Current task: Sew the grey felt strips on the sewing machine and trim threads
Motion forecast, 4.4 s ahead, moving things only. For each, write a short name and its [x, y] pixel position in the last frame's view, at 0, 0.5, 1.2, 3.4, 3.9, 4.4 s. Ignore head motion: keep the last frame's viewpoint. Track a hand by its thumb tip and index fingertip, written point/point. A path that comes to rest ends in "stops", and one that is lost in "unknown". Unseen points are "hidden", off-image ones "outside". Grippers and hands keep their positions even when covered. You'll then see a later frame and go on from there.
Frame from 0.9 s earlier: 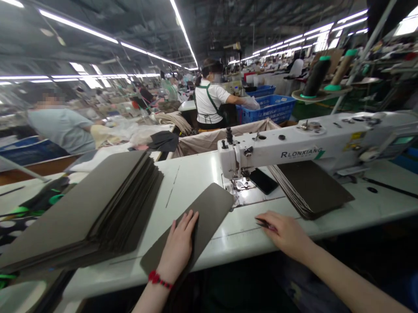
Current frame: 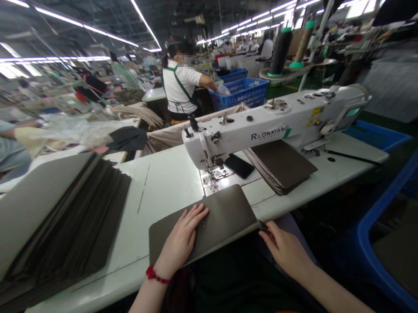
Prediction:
grey felt strip: [204, 223] [203, 226] [203, 226] [9, 218] [6, 223] [6, 223]
grey felt strip: [285, 163] [285, 163] [285, 163] [285, 163] [286, 162] [227, 228]
pink thread snips: [266, 230] [265, 226] [263, 226] hidden [298, 185] hidden
left hand: [192, 227]/[208, 211] [252, 229]/[251, 221] [251, 224]/[252, 227] outside/[14, 246] [47, 272]/[42, 248] [228, 246]/[233, 221]

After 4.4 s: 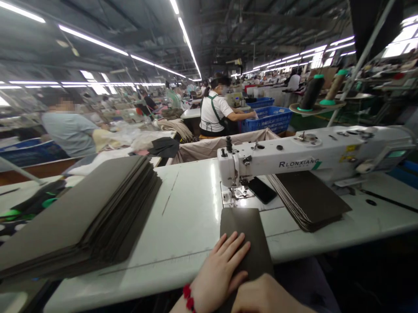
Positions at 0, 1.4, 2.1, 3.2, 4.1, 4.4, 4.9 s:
grey felt strip: [245, 252] [224, 239] [224, 236] [223, 229] [220, 202] [217, 193] [213, 183]
left hand: [244, 273]/[252, 245] [221, 218]/[222, 203] [220, 221]/[226, 207] [221, 219]/[226, 206] [220, 219]/[226, 207] [220, 219]/[225, 207] [221, 217]/[225, 203]
right hand: [234, 301]/[234, 298] [248, 216]/[235, 205] stops

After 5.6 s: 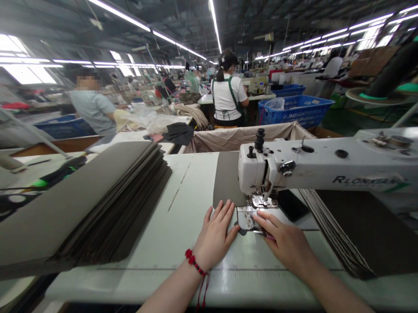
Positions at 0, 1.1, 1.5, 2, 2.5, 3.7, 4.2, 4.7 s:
grey felt strip: hidden [228, 176] [229, 176] [224, 191] [205, 247] [239, 270] [240, 273] [244, 276]
pink thread snips: [265, 234] [265, 234] [266, 234] [268, 234] [344, 299] [327, 296] outside outside
right hand: [270, 233]/[254, 216] [271, 233]/[254, 216] [270, 233]/[255, 216] [271, 236]/[258, 220] [330, 294]/[312, 277] [319, 298]/[316, 290] outside outside

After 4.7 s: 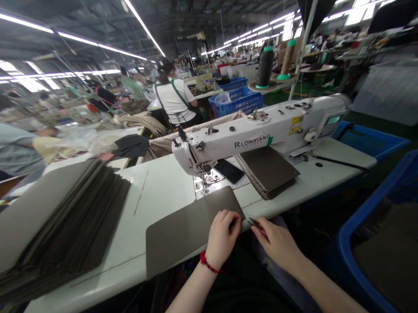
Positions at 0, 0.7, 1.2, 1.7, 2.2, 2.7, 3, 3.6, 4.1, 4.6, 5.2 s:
grey felt strip: [194, 229] [193, 229] [193, 230] [197, 226] [189, 239] [192, 270] [178, 283] [196, 275] [213, 288] [232, 304] [236, 308]
pink thread snips: [257, 227] [257, 229] [255, 226] [247, 224] [251, 215] [252, 204] [255, 207] [238, 260] [251, 275] [263, 312] outside
left hand: [239, 220]/[241, 222] [239, 223]/[242, 225] [237, 226]/[239, 230] [171, 287]/[171, 274] [133, 262]/[142, 258] [107, 260]/[124, 250] [136, 261]/[152, 251] [193, 303]/outside outside/[220, 308] outside/[237, 312] outside
right hand: [256, 228]/[258, 232] [255, 232]/[259, 236] [253, 226]/[256, 231] [241, 230]/[239, 218] [241, 220]/[239, 214] [239, 212]/[240, 210] [240, 215]/[243, 208] [229, 257]/[219, 254] [242, 274]/[233, 267] outside outside

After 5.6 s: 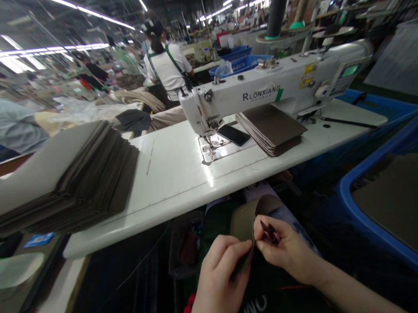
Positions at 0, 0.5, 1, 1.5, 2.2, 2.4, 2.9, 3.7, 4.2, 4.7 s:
grey felt strip: [247, 223] [239, 225] [240, 224] [239, 234] [246, 225] [247, 225] [236, 252] [239, 253] [242, 256] [241, 256]
pink thread snips: [270, 232] [275, 245] [266, 230] [264, 227] [265, 228] [266, 233] [259, 229] [254, 229] [260, 234] [261, 237]
left hand: [245, 258]/[253, 249] [242, 266]/[256, 255] [237, 239]/[239, 236] [238, 240]/[241, 234] [245, 240]/[250, 237] [246, 239]/[251, 237] [234, 231]/[237, 230] [239, 232]/[240, 231] [245, 235]/[246, 235] [245, 236]/[245, 238]
right hand: [258, 246]/[264, 247] [263, 252]/[266, 257] [254, 236]/[255, 240] [249, 236]/[248, 238] [254, 241]/[257, 240] [255, 242]/[258, 243] [257, 235]/[258, 234] [256, 235]/[258, 239] [253, 239]/[261, 247] [255, 244]/[262, 251]

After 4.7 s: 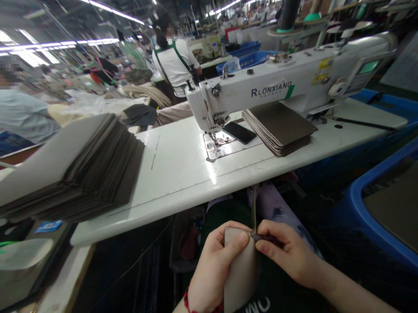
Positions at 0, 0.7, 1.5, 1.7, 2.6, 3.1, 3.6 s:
grey felt strip: [243, 256] [244, 254] [231, 237] [231, 238] [231, 255] [232, 256] [231, 252]
pink thread snips: [265, 238] [277, 224] [252, 225] [252, 225] [250, 229] [245, 226] [252, 215]
left hand: [249, 237]/[248, 238] [240, 234]/[242, 231] [231, 241]/[238, 234] [233, 236]/[238, 236] [224, 224]/[231, 224] stops
right hand: [258, 246]/[265, 253] [262, 231]/[269, 229] [239, 233]/[245, 237] [240, 235]/[246, 240] [244, 233]/[251, 234] [241, 232]/[249, 238] [247, 216]/[251, 226]

